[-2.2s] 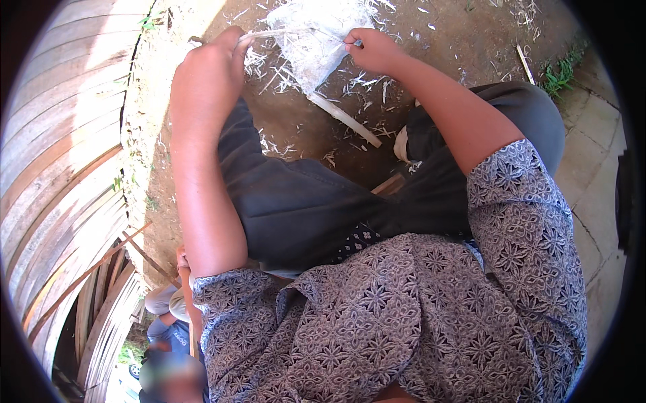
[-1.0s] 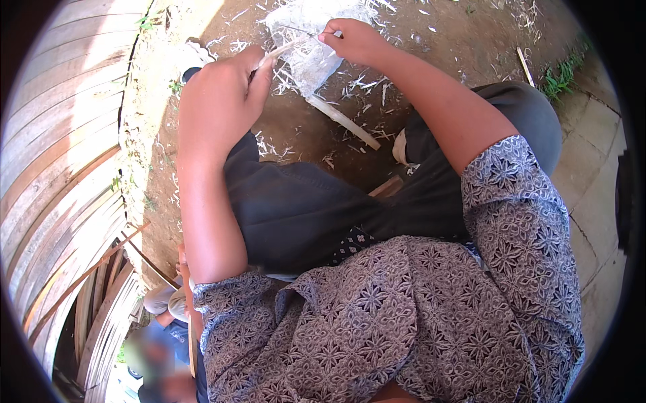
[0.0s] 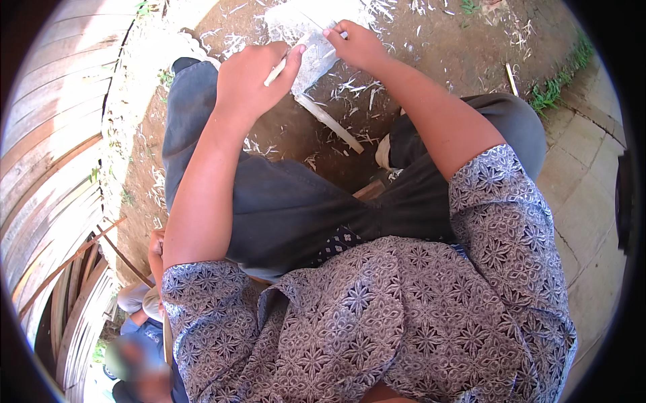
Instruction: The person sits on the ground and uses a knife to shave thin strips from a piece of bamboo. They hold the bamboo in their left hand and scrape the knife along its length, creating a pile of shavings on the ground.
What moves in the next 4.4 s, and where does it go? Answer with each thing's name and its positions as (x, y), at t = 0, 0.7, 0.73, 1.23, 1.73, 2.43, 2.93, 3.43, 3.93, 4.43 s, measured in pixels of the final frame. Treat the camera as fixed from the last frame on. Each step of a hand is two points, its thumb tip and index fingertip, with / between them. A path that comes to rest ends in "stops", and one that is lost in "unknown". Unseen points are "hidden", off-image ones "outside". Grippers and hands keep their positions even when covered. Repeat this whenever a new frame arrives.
thin bamboo strip: (283, 63) (301, 76) (302, 75) (298, 72) (298, 75) (262, 22) stops
knife with curved blade: (323, 28) (309, 35) (311, 34) (308, 32) (304, 37) (320, 12) (303, 31) stops
left hand: (303, 55)/(277, 66) (309, 69)/(289, 73) (310, 68)/(290, 72) (305, 67)/(287, 69) (306, 71)/(285, 75) (278, 25)/(259, 35) (278, 27)/(259, 38) (284, 24)/(264, 35) stops
right hand: (323, 38)/(331, 42) (321, 39)/(329, 37) (323, 38)/(328, 35) (318, 34)/(327, 37) (316, 39)/(325, 38) (320, 28)/(323, 24) (316, 49)/(315, 36) (323, 56)/(324, 44) stops

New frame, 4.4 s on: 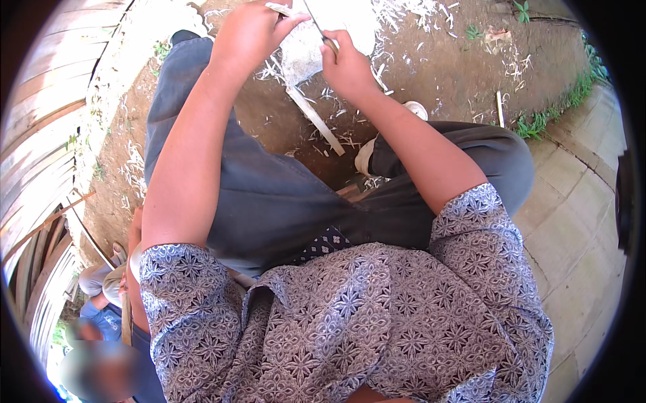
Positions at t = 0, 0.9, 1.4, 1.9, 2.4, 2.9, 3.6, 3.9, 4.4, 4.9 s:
thin bamboo strip: (282, 9) (269, 4) (272, 3) (278, 4) (275, 9) (282, 6) (284, 5) (281, 5) (269, 8) (268, 7)
knife with curved blade: (318, 26) (319, 29) (323, 31) (330, 36) (316, 33) (316, 30) (326, 33) (327, 29) (325, 32) (333, 37)
left hand: (303, 15)/(281, 13) (296, 6)/(271, 18) (293, 8)/(273, 14) (299, 8)/(276, 16) (294, 8)/(264, 20) (300, 4)/(268, 18) (299, 7)/(270, 16) (295, 5)/(263, 24) outside/(259, 19) outside/(262, 22)
right hand: (324, 50)/(328, 38) (323, 51)/(327, 38) (327, 53)/(329, 42) (334, 58)/(337, 47) (322, 55)/(325, 42) (323, 52)/(326, 39) (330, 55)/(335, 43) (332, 50)/(336, 38) (330, 50)/(331, 39) (341, 53)/(342, 42)

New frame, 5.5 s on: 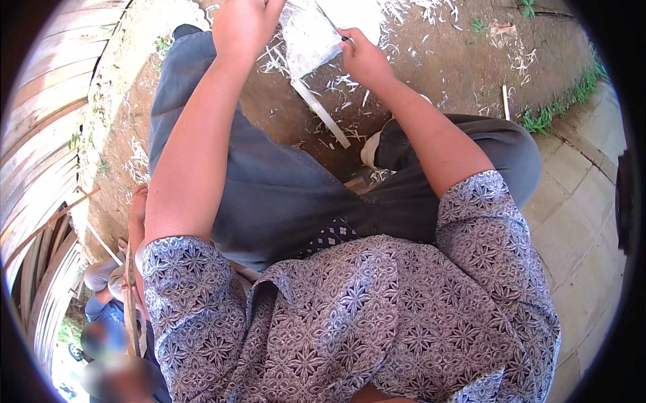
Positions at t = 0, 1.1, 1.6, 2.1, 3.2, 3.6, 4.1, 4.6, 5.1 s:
thin bamboo strip: (268, 2) outside (261, 1) outside outside outside (204, 6) (257, 4) (263, 21)
knife with curved blade: (333, 26) (317, 22) (313, 20) (316, 21) outside outside outside outside (331, 31)
left hand: outside/(257, 19) outside/(238, 21) outside/(237, 23) outside/(237, 20) outside unknown
right hand: (341, 44)/(341, 32) (328, 37)/(326, 27) (320, 34)/(319, 24) (322, 36)/(322, 25) outside outside outside (348, 10)/(350, 10) (343, 52)/(335, 34)

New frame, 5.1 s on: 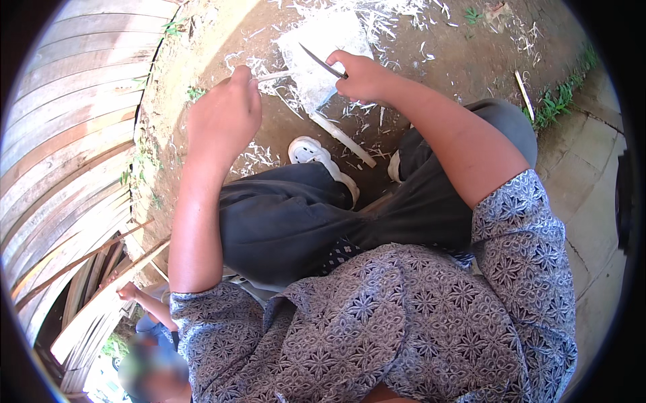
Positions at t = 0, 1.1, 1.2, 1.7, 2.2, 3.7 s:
thin bamboo strip: (258, 79) (266, 66) (267, 65) (263, 62) (247, 71) (246, 68)
knife with curved blade: (326, 65) (299, 68) (301, 68) (313, 67) (325, 73) (329, 70)
left hand: (254, 83)/(242, 88) (262, 64)/(249, 72) (264, 63)/(252, 71) (261, 59)/(247, 69) (229, 70)/(219, 83) (232, 66)/(220, 80)
right hand: (341, 83)/(332, 67) (307, 75)/(312, 73) (315, 75)/(319, 72) (326, 74)/(332, 71) (336, 79)/(337, 76) (342, 80)/(343, 75)

